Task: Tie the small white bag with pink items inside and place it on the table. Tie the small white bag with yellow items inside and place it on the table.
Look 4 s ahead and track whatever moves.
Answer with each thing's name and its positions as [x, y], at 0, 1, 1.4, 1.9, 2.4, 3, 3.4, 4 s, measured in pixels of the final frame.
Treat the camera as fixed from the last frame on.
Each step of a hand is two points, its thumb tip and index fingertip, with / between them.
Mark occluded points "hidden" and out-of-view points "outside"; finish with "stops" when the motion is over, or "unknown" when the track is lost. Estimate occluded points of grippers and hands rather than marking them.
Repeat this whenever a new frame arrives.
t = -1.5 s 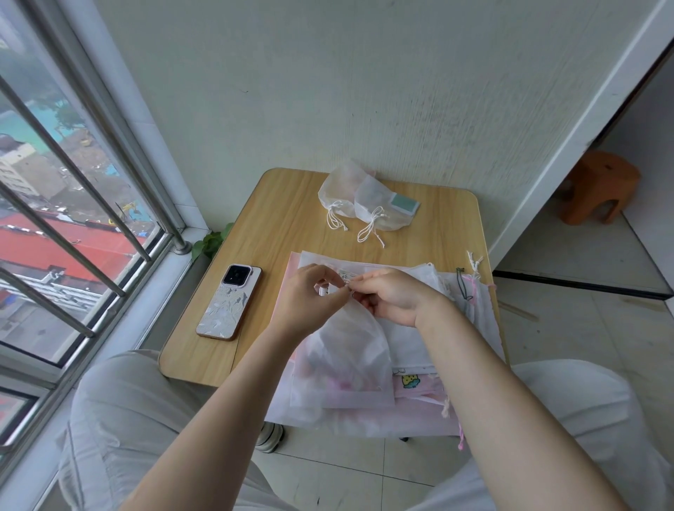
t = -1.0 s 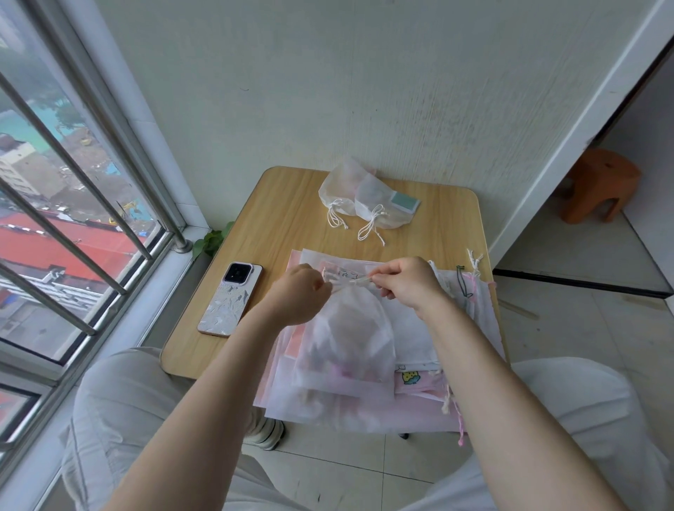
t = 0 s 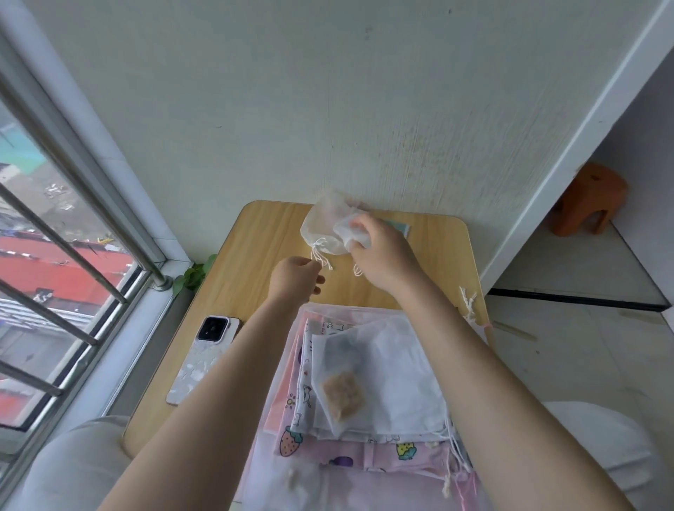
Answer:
small white drawstring bag with pink items: [353, 227] [365, 244] stops
small white drawstring bag with yellow items: [353, 379] [342, 400] [322, 429] [319, 419] [340, 440] [338, 430] [340, 445] [348, 444]
left hand: [315, 265]/[324, 271] [310, 384]/[313, 352] [306, 317]/[307, 337] [242, 326]/[250, 336] [265, 323]/[278, 345] [283, 337]/[280, 372] [317, 335]/[318, 349] [356, 330]/[360, 361]
right hand: [355, 239]/[351, 221] [378, 326]/[380, 315] [314, 338]/[310, 335] [357, 320]/[376, 339] [361, 309]/[369, 323] [338, 336]/[344, 360] [313, 361]/[326, 369] [338, 300]/[333, 324]

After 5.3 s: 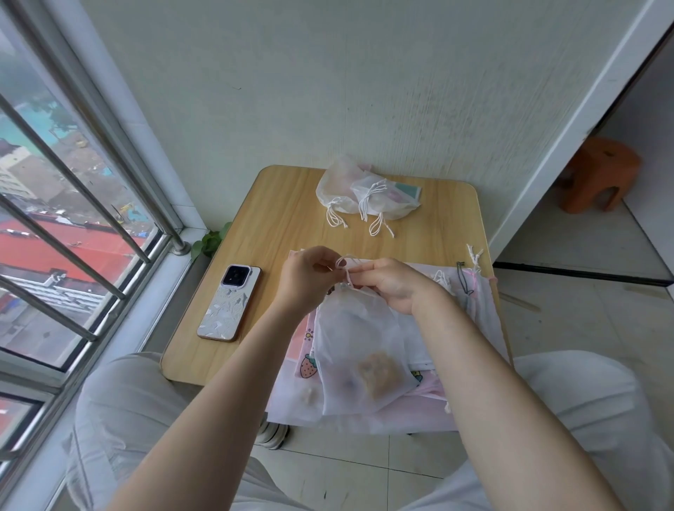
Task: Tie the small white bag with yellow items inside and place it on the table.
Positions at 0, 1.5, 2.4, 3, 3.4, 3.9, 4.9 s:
left hand: [342, 274]/[341, 267] [341, 263]/[341, 275] [294, 274]/[294, 275] [339, 273]/[315, 290] [353, 275]/[356, 281] [358, 275]/[361, 288] [348, 275]/[335, 275]
right hand: [344, 279]/[337, 275] [389, 239]/[392, 246] [357, 291]/[364, 287] [354, 290]/[361, 287] [354, 288]/[368, 296] [361, 236]/[355, 204] [349, 286]/[355, 277]

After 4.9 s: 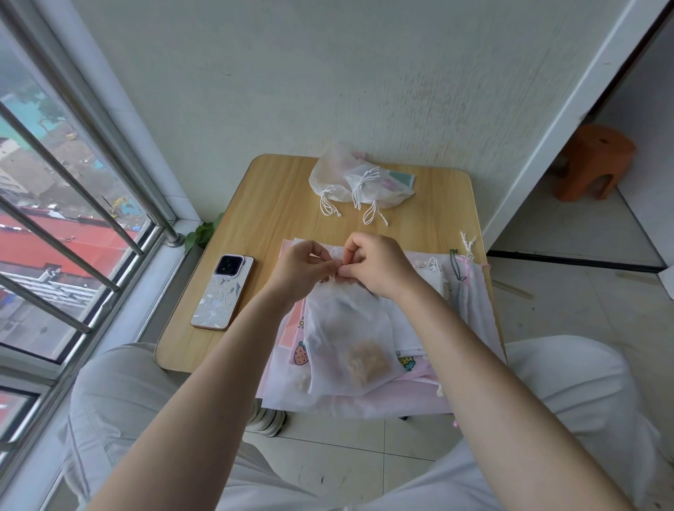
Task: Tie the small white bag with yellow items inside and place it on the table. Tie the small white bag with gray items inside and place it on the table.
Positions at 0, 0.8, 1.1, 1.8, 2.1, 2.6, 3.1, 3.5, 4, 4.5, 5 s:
small white drawstring bag with yellow items: [350, 340] [349, 337] [349, 334] [350, 334] [350, 335] [353, 330] [354, 330] [369, 216] [348, 170] stops
left hand: [341, 263]/[328, 263] [339, 265]/[337, 258] [337, 264]/[338, 259] [341, 265]/[336, 261] [354, 266]/[344, 263] [326, 279]/[311, 289] [353, 284]/[349, 263] [333, 185]/[327, 201] [356, 258]/[357, 253] [372, 274]/[367, 255] [365, 260]/[354, 269]
right hand: [342, 273]/[348, 264] [346, 258]/[341, 256] [346, 257]/[340, 254] [348, 267]/[348, 272] [347, 265]/[346, 269] [373, 253]/[379, 261] [359, 239]/[365, 243] [391, 182]/[388, 187] [378, 241]/[381, 248] [381, 259]/[374, 263] [390, 246]/[411, 247]

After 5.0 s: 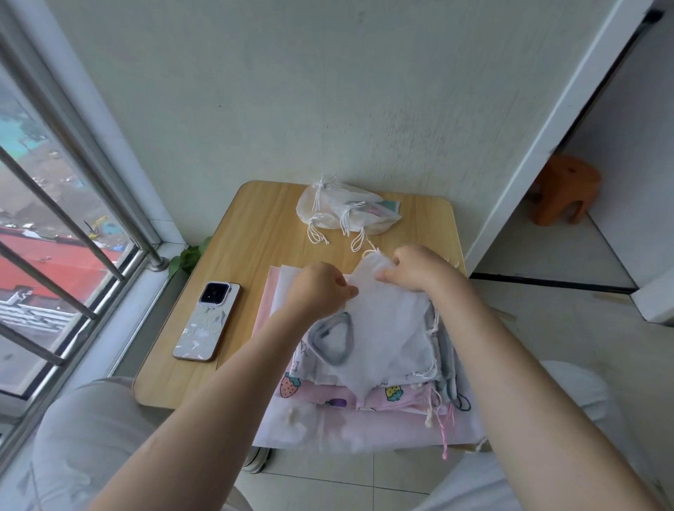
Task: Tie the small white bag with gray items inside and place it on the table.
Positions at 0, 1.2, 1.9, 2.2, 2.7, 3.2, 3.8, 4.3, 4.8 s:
small white drawstring bag with gray items: [366, 327] [335, 367] [348, 369] [351, 369] [342, 363] [341, 373] [334, 380] [341, 382] [339, 383]
left hand: [352, 288]/[341, 297] [255, 272]/[276, 280] [225, 289]/[241, 292] [298, 290]/[279, 319] [286, 274]/[277, 280] [311, 296]/[305, 316] [316, 282]/[327, 292] [327, 282]/[334, 299] [326, 305]/[330, 297]
right hand: [376, 274]/[397, 274] [376, 271]/[381, 279] [408, 271]/[412, 281] [366, 270]/[377, 279] [367, 244]/[367, 255] [319, 306]/[336, 320] [333, 271]/[330, 276] [336, 281]/[350, 302] [324, 317]/[326, 329]

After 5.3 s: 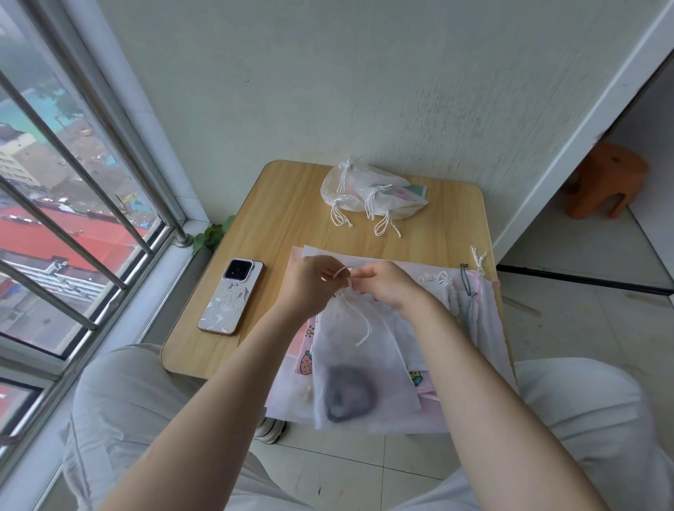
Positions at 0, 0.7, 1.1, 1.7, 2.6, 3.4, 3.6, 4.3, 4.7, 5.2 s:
small white drawstring bag with gray items: [359, 361] [359, 362] [360, 346] [360, 347] [361, 348] [361, 347] [361, 349] [363, 363] [366, 366] [369, 361]
left hand: [344, 281]/[346, 274] [344, 283]/[337, 283] [317, 270]/[313, 280] [340, 278]/[351, 273] [343, 247]/[338, 279] [347, 266]/[348, 282] [353, 265]/[362, 274] [361, 277]/[367, 291] [350, 280]/[354, 295] [355, 278]/[347, 280]
right hand: [347, 282]/[345, 285] [370, 263]/[381, 272] [387, 257]/[400, 258] [365, 256]/[357, 252] [380, 222]/[376, 221] [366, 294]/[374, 291] [364, 296]/[375, 291] [361, 250]/[357, 232] [357, 285]/[362, 283] [351, 293]/[359, 278]

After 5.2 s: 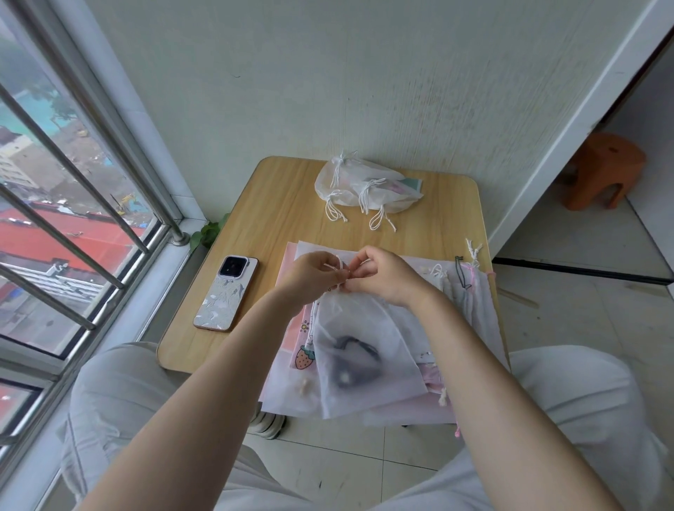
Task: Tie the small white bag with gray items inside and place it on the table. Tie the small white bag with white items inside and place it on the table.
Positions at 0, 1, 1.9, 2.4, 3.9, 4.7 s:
small white drawstring bag with gray items: [363, 355] [366, 353] [357, 348] [357, 347] [377, 197] [352, 187]
left hand: [349, 273]/[340, 274] [353, 281]/[344, 276] [348, 277]/[343, 276] [349, 270]/[343, 279] [345, 175]/[341, 183] [342, 215]/[339, 180]
right hand: [345, 287]/[353, 272] [357, 276]/[351, 273] [355, 273]/[353, 279] [356, 277]/[350, 273] [391, 160]/[386, 164] [346, 216]/[360, 182]

